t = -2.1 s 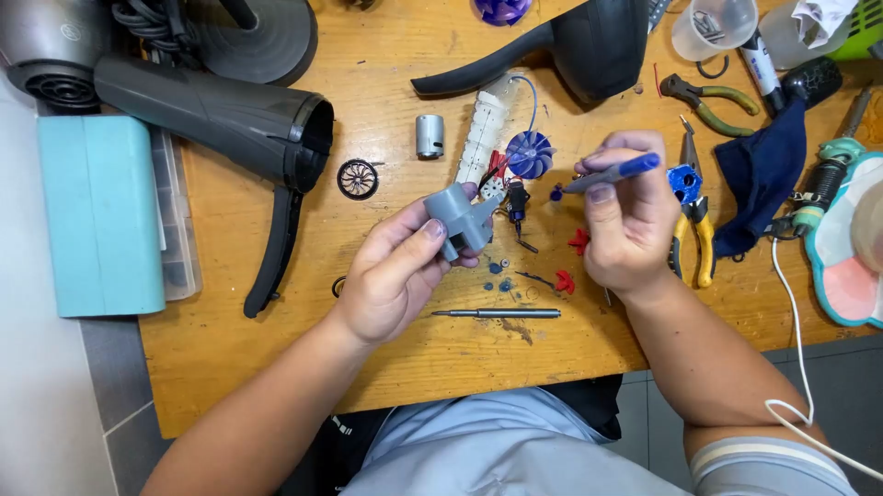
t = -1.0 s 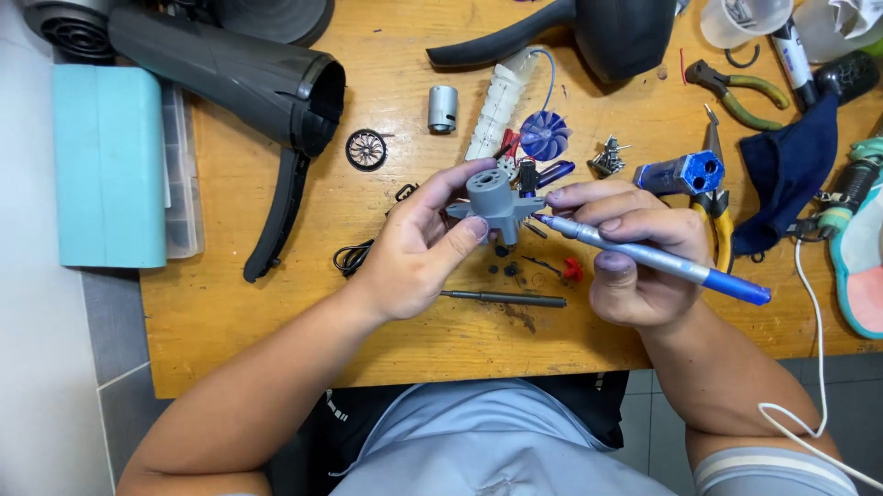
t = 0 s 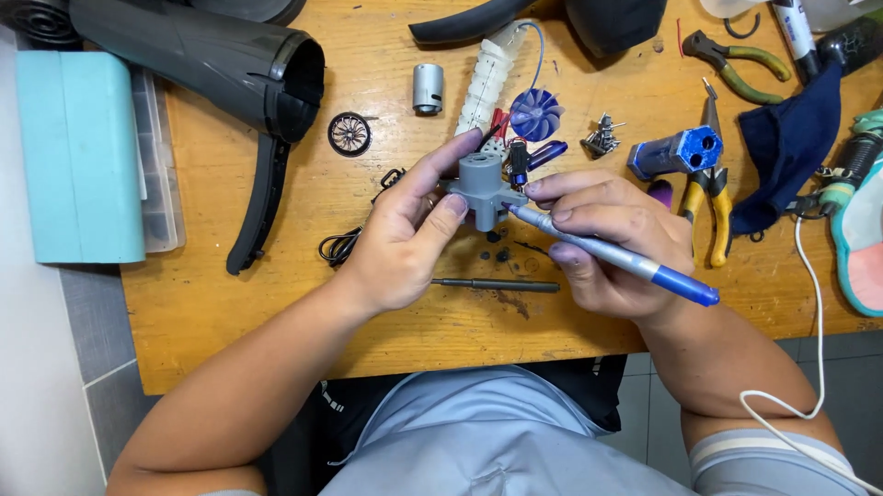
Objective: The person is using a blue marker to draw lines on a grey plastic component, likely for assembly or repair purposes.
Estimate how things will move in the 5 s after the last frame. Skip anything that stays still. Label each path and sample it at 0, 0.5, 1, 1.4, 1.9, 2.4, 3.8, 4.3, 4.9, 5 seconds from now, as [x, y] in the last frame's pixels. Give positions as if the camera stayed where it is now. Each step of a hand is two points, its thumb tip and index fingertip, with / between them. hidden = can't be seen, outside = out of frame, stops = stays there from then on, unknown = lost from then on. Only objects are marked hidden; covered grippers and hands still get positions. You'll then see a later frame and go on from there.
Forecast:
blue and silver marker: [613, 254] [628, 251] [636, 251] [639, 246] [627, 241] [626, 244] [625, 238] [633, 231] [628, 235] [640, 232]
left hand: [464, 197]/[476, 134] [475, 211]/[477, 150] [480, 222]/[469, 149] [480, 225]/[482, 160] [480, 222]/[488, 164] [479, 224]/[488, 169] [474, 225]/[481, 166] stops
right hand: [559, 248]/[558, 222] [573, 246]/[576, 215] [582, 248]/[580, 222] [579, 240]/[578, 215] [567, 231]/[568, 210] [564, 234]/[565, 212] [565, 231]/[566, 210] [578, 229]/[573, 206] [578, 232]/[567, 207] [580, 232]/[574, 212]

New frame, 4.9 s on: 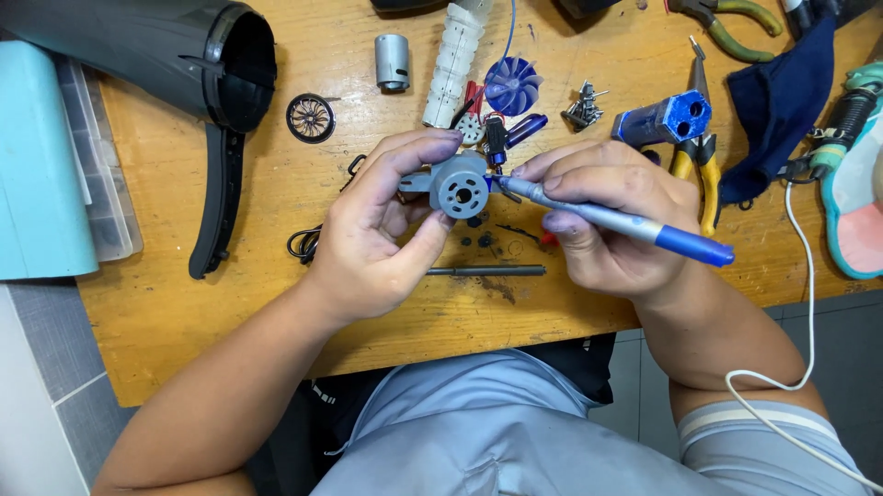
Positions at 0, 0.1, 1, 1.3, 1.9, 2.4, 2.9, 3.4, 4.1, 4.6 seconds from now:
blue and silver marker: [611, 219] [624, 215] [630, 213] [634, 217] [631, 219] [633, 218] [629, 203] [615, 217] [627, 216] [649, 209]
right hand: [557, 219]/[546, 190] [559, 219]/[553, 195] [566, 218]/[561, 190] [570, 219]/[566, 194] [570, 221]/[564, 190] [575, 219]/[564, 189] [563, 199]/[557, 182] [560, 224]/[547, 202] [564, 219]/[556, 196] [591, 214]/[583, 186]

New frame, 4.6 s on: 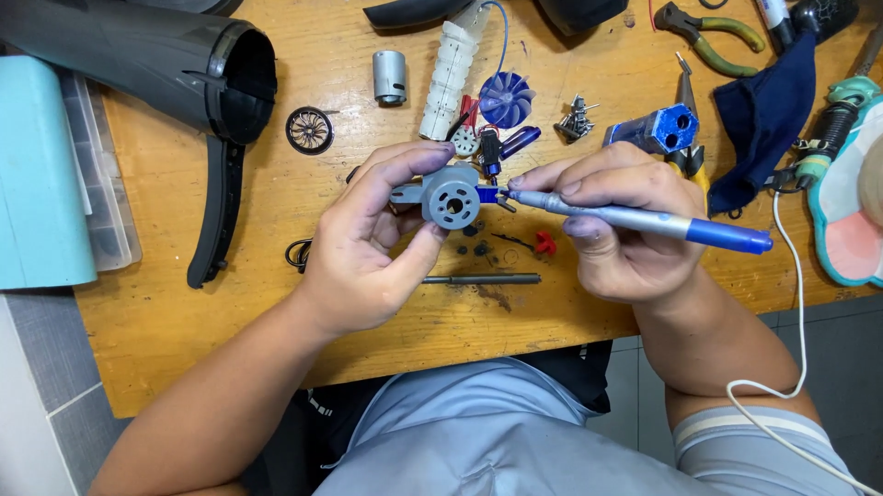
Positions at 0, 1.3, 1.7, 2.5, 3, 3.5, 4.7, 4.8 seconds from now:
blue and silver marker: [636, 219] [635, 233] [628, 236] [649, 224] [643, 224] [634, 231] [633, 226] [628, 232]
right hand: [580, 223]/[573, 197] [569, 235]/[566, 210] [568, 237]/[561, 212] [587, 225]/[574, 203] [587, 230]/[573, 207] [575, 239]/[567, 216] [581, 229]/[571, 212] [573, 235]/[566, 213]

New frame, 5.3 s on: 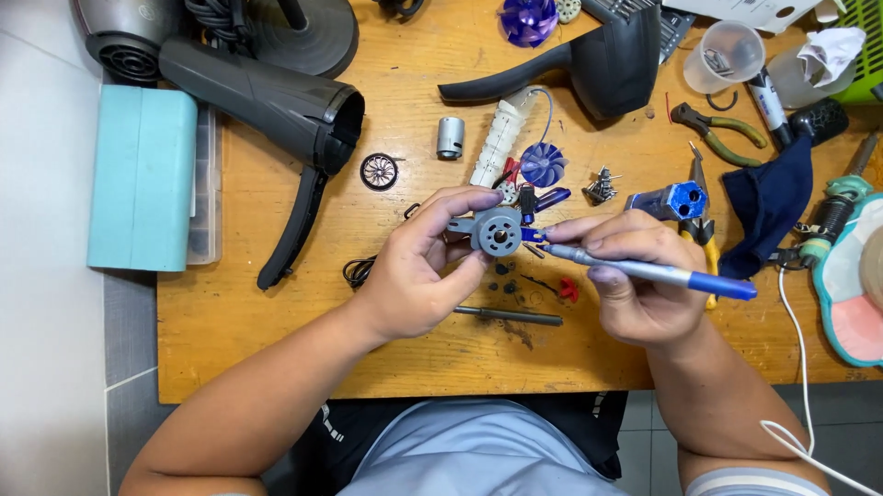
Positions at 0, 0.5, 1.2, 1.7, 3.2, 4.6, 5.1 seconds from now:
grey plastic motor housing: [495, 231] [493, 237] [496, 238] [497, 238] [501, 239] [505, 251] [506, 249]
blue and silver marker: [646, 270] [659, 264] [661, 266] [658, 270] [673, 254] [632, 286] [632, 289]
left hand: [484, 254]/[494, 200] [484, 256]/[494, 202] [486, 258]/[496, 208] [483, 257]/[496, 208] [493, 260]/[504, 207] [494, 268]/[505, 219] [493, 267]/[506, 218]
right hand: [600, 268]/[593, 256] [616, 258]/[604, 245] [612, 266]/[607, 252] [609, 270]/[599, 251] [630, 253]/[619, 235] [580, 284]/[575, 263] [578, 284]/[572, 263]

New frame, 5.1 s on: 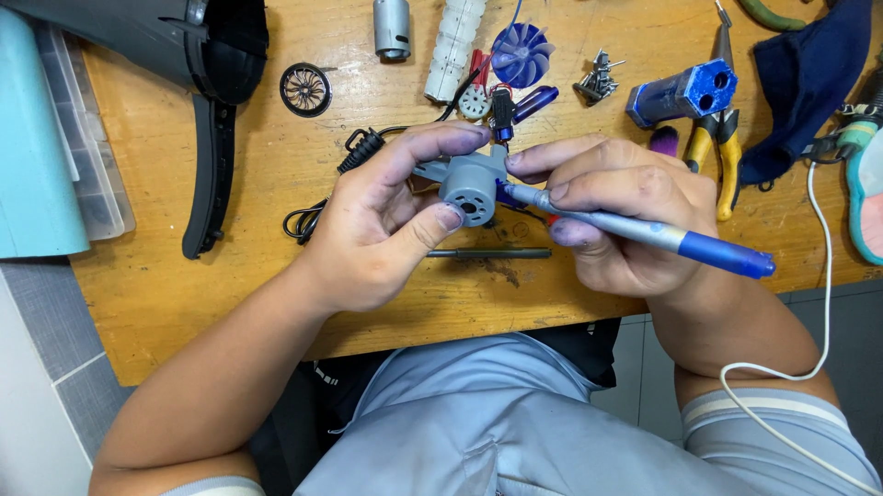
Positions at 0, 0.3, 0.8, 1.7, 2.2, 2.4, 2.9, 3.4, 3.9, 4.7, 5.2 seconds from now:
left hand: [456, 210]/[469, 142] [459, 215]/[465, 126] [458, 215]/[455, 135] [461, 218]/[457, 135] [464, 216]/[467, 134] [468, 217]/[474, 126] [463, 209]/[468, 130] [461, 202]/[465, 131] [461, 213]/[453, 124] [467, 212]/[479, 133] [475, 228]/[485, 143]

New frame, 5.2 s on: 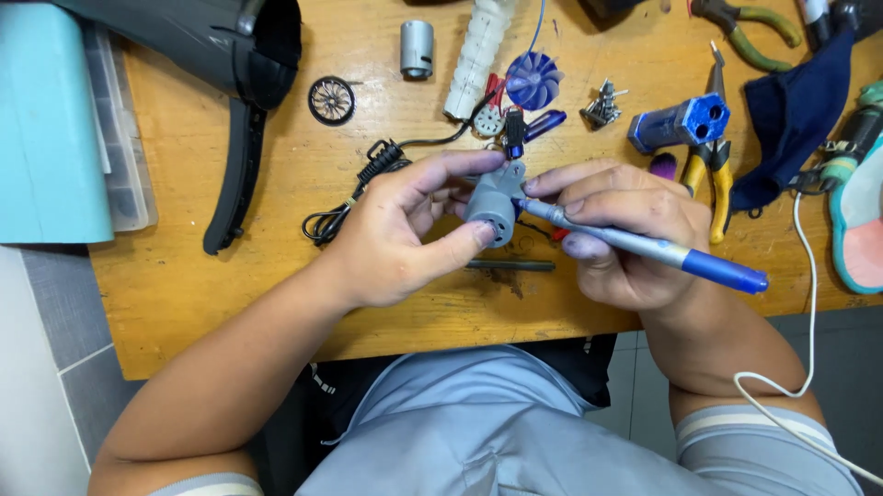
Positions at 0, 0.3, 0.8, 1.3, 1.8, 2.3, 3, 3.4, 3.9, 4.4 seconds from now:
grey plastic motor housing: [495, 204] [494, 196] [493, 198] [491, 203] [490, 203] [490, 205] [490, 188] [488, 189] [488, 183] [488, 190]
left hand: [489, 234]/[501, 158] [484, 221]/[499, 152] [485, 226]/[501, 153] [489, 236]/[489, 136] [488, 243]/[484, 117] [491, 247]/[483, 112] [490, 227]/[457, 93] [489, 231]/[480, 151] [488, 224]/[479, 136] [487, 232]/[487, 137]

